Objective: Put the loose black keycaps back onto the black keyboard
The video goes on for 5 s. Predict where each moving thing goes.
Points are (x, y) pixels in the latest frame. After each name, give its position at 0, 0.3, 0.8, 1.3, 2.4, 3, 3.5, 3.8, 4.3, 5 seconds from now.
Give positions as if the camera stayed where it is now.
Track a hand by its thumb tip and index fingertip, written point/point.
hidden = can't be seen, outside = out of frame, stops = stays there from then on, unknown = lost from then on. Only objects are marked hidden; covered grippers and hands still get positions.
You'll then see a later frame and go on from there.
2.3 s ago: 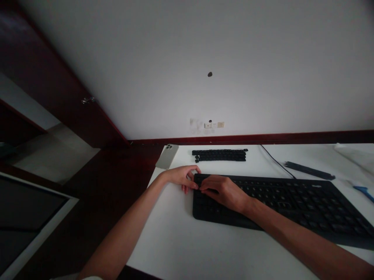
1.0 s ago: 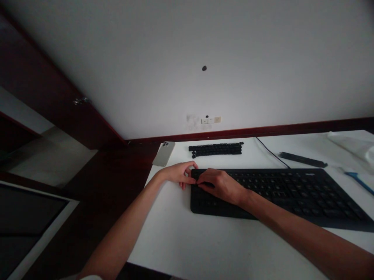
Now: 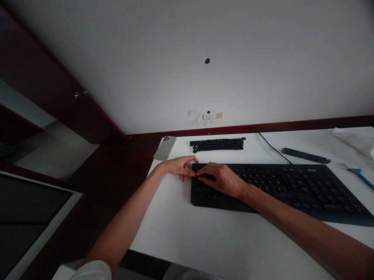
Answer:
left hand: (197, 175)/(198, 166) (196, 176)/(198, 166) (197, 177)/(198, 166) (197, 177)/(199, 166) (198, 177)/(198, 167) (197, 178)/(198, 167) (199, 179)/(199, 167) (199, 179)/(199, 165) (194, 175)/(198, 164) (192, 158)/(190, 153)
right hand: (201, 179)/(195, 177) (202, 180)/(196, 179) (201, 181)/(198, 182) (201, 180)/(202, 184) (205, 181)/(198, 182) (211, 182)/(198, 182) (219, 188)/(204, 182) (215, 180)/(201, 179) (202, 179)/(198, 182) (208, 173)/(197, 175)

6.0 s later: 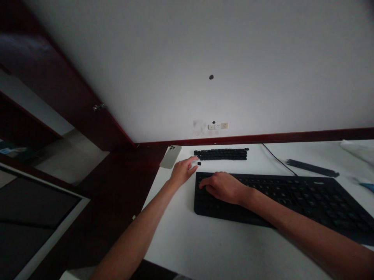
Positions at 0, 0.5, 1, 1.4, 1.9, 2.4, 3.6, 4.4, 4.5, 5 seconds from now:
black keycap: (199, 163) (199, 164) (203, 167) (204, 170) (204, 170) (205, 170) (206, 186) hidden hidden hidden
left hand: (198, 167)/(198, 159) (199, 166)/(200, 165) (202, 168)/(201, 167) (202, 170)/(203, 168) (199, 167)/(191, 168) (198, 166)/(192, 170) (202, 176)/(203, 169) (206, 186)/(211, 171) (206, 187)/(210, 171) (207, 186)/(208, 169)
right hand: (208, 186)/(200, 188) (205, 185)/(203, 191) (207, 171)/(203, 164) (206, 173)/(203, 170) (207, 173)/(201, 168) (208, 172)/(202, 168) (210, 188)/(206, 187) (211, 188)/(207, 188) (210, 186)/(205, 186) (209, 183)/(201, 174)

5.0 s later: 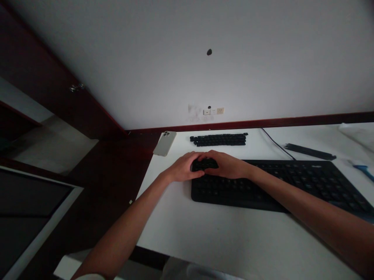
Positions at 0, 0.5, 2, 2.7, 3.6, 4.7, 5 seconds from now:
left hand: (205, 173)/(206, 156) (204, 173)/(207, 155) (201, 173)/(202, 145) (200, 174)/(203, 146) stops
right hand: (207, 171)/(198, 161) (206, 172)/(198, 161) (210, 178)/(204, 177) (210, 179)/(204, 181) (210, 178)/(204, 181) (210, 175)/(207, 179) (207, 179)/(209, 179)

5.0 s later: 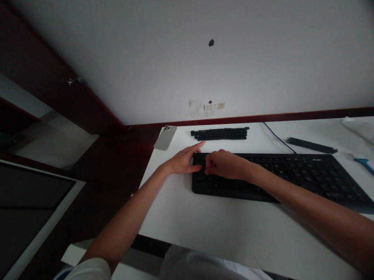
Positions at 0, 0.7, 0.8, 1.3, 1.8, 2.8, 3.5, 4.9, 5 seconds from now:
black keycap: (196, 138) (196, 138) (196, 138) (197, 137) (196, 142) (208, 154) (203, 165) (202, 168) (203, 168)
left hand: (201, 169)/(206, 141) (197, 149)/(199, 140) (194, 148)/(198, 140) (193, 144)/(197, 137) (193, 145)/(195, 142) (196, 147)/(199, 142) (201, 149)/(193, 152) (200, 152)/(200, 148) (200, 153)/(201, 145)
right hand: (207, 172)/(210, 173) (206, 171)/(209, 169) (207, 171)/(209, 168) (208, 171)/(210, 170) (208, 168)/(210, 165) (211, 155)/(203, 152) (207, 167)/(202, 165) (207, 169)/(201, 168) (206, 169)/(202, 169)

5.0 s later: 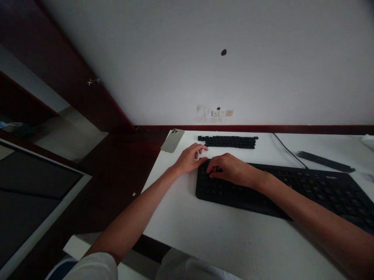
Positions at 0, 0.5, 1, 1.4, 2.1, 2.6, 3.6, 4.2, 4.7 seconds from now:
left hand: (207, 158)/(208, 151) (213, 167)/(213, 149) (212, 172)/(214, 160) (211, 171)/(214, 159) (211, 173)/(214, 158) (203, 153)/(204, 146) (210, 148)/(207, 141) (204, 151)/(204, 145) (203, 154)/(205, 149)
right hand: (212, 175)/(207, 175) (217, 153)/(214, 154) (206, 172)/(201, 150) (205, 170)/(200, 151) (205, 172)/(201, 151) (212, 154)/(208, 151) stops

